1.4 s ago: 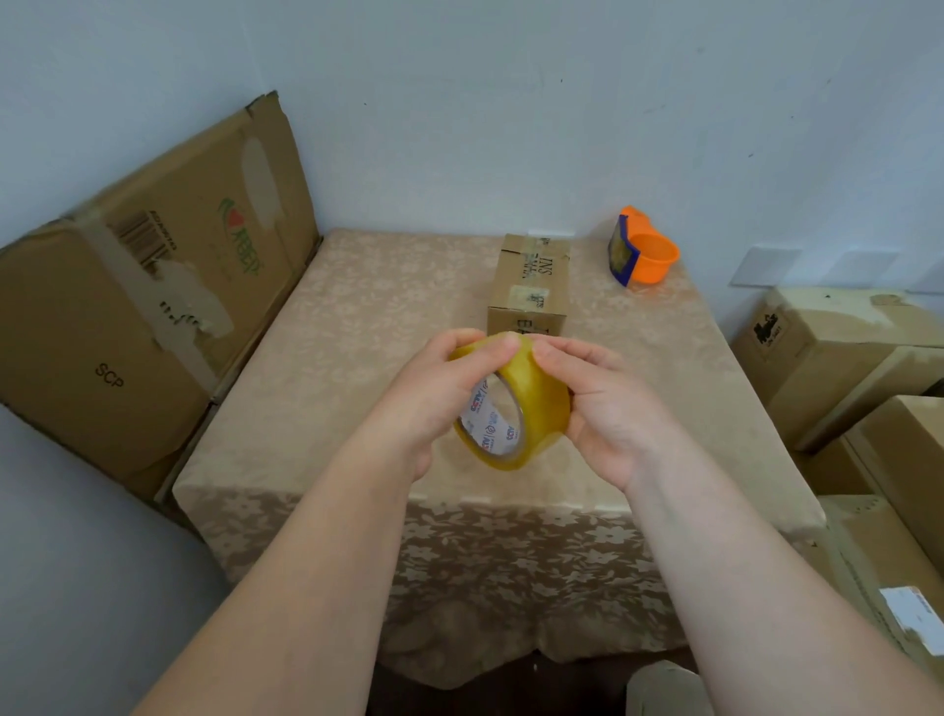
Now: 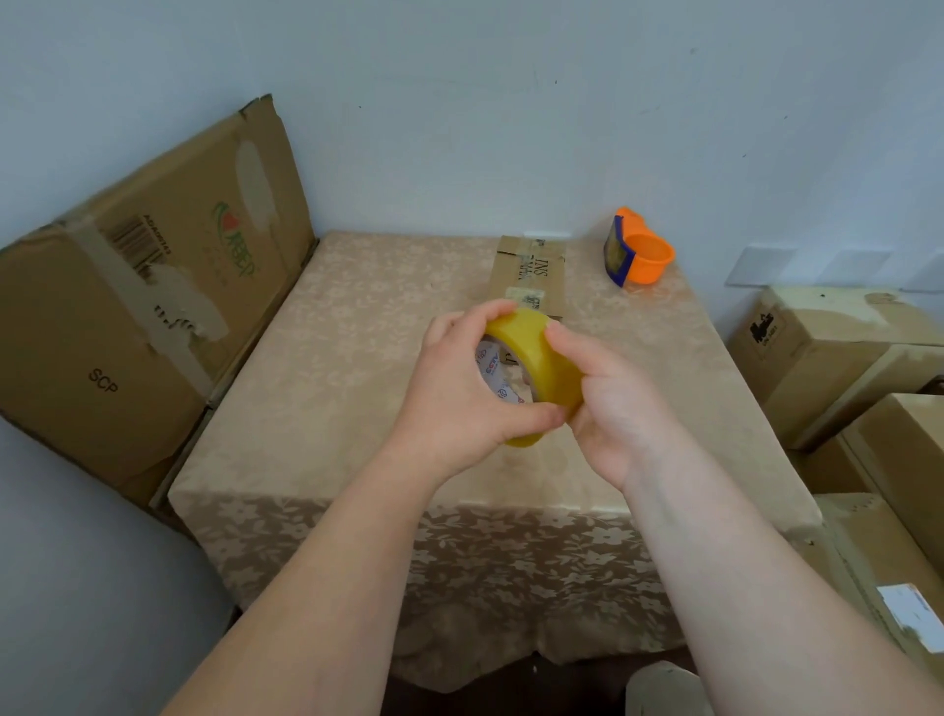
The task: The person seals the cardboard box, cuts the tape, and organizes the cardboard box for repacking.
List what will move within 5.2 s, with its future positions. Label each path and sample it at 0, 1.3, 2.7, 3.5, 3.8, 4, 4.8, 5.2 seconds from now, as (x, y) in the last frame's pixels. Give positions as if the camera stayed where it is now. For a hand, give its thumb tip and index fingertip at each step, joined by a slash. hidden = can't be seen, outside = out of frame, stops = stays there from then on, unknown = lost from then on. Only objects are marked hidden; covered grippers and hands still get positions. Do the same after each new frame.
yellowish clear tape roll: (528, 375) (515, 377) (528, 368) (516, 379) (492, 368) (479, 354) (506, 337) (501, 334)
left hand: (568, 416)/(524, 298) (530, 343)/(504, 342) (513, 322)/(525, 356) (510, 301)/(493, 347) (523, 366)/(517, 382) (518, 380)/(498, 396) (548, 372)/(516, 397) (551, 370)/(516, 398)
right hand: (535, 323)/(519, 329) (528, 334)/(505, 344) (549, 317)/(533, 332) (549, 354)/(537, 347) (526, 360)/(506, 346) (538, 355)/(542, 293) (551, 325)/(525, 327) (551, 333)/(507, 308)

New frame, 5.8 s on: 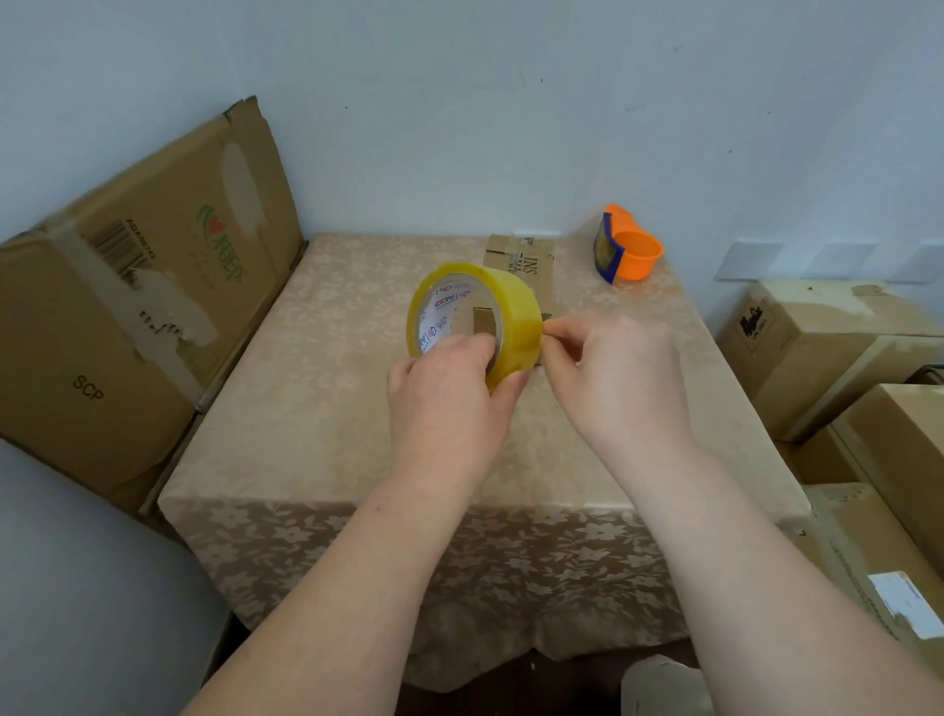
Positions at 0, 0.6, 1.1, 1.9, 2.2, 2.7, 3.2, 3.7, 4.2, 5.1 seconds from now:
yellowish clear tape roll: (475, 328) (492, 375) (509, 407) (500, 427) (499, 429) (509, 432) (503, 433) (517, 438) stops
left hand: (526, 356)/(493, 385) (525, 379)/(495, 403) (545, 380)/(531, 400) (495, 374)/(495, 363) (481, 356)/(482, 368) (495, 358)/(497, 368) (494, 347)/(490, 359) (492, 365)/(494, 346) (502, 373)/(508, 361) (503, 380)/(507, 374)
right hand: (553, 333)/(536, 341) (539, 366)/(542, 364) (541, 355)/(536, 360) (508, 362)/(512, 371) (502, 361)/(510, 373) (526, 358)/(523, 369) (526, 347)/(521, 356) (537, 362)/(538, 350) (526, 372)/(518, 352) (517, 374)/(519, 373)

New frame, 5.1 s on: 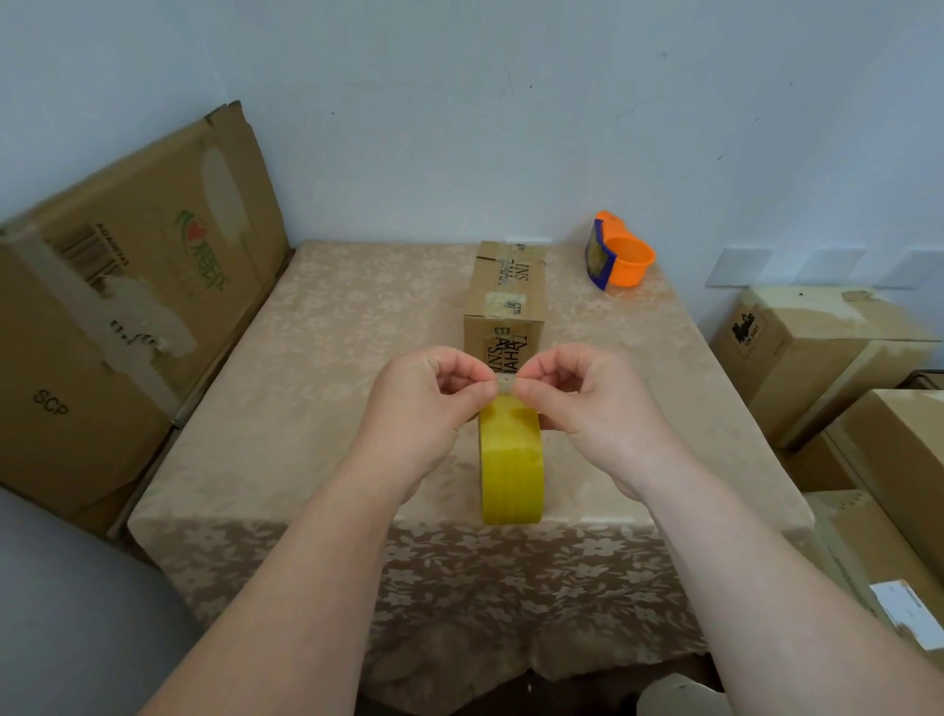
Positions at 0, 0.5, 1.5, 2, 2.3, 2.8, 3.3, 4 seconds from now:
yellowish clear tape roll: (510, 458) (512, 459) (511, 417) (585, 375) (674, 322) (698, 354) (683, 348) (683, 348)
small teal box cutter: (606, 417) (606, 417) (606, 417) (606, 417) (606, 417) (613, 410) (690, 333) (624, 349)
left hand: (495, 390)/(499, 383) (504, 376)/(503, 385) (512, 374)/(505, 353) (536, 333)/(566, 316) (575, 367)/(587, 337) (611, 413)/(596, 409) (569, 350)/(560, 325) (536, 369)/(521, 325)
right hand: (510, 383)/(512, 383) (502, 377)/(507, 384) (510, 360)/(529, 364) (573, 334)/(578, 316) (635, 336)/(614, 329) (642, 378)/(621, 362) (702, 347)/(680, 339) (617, 368)/(620, 340)

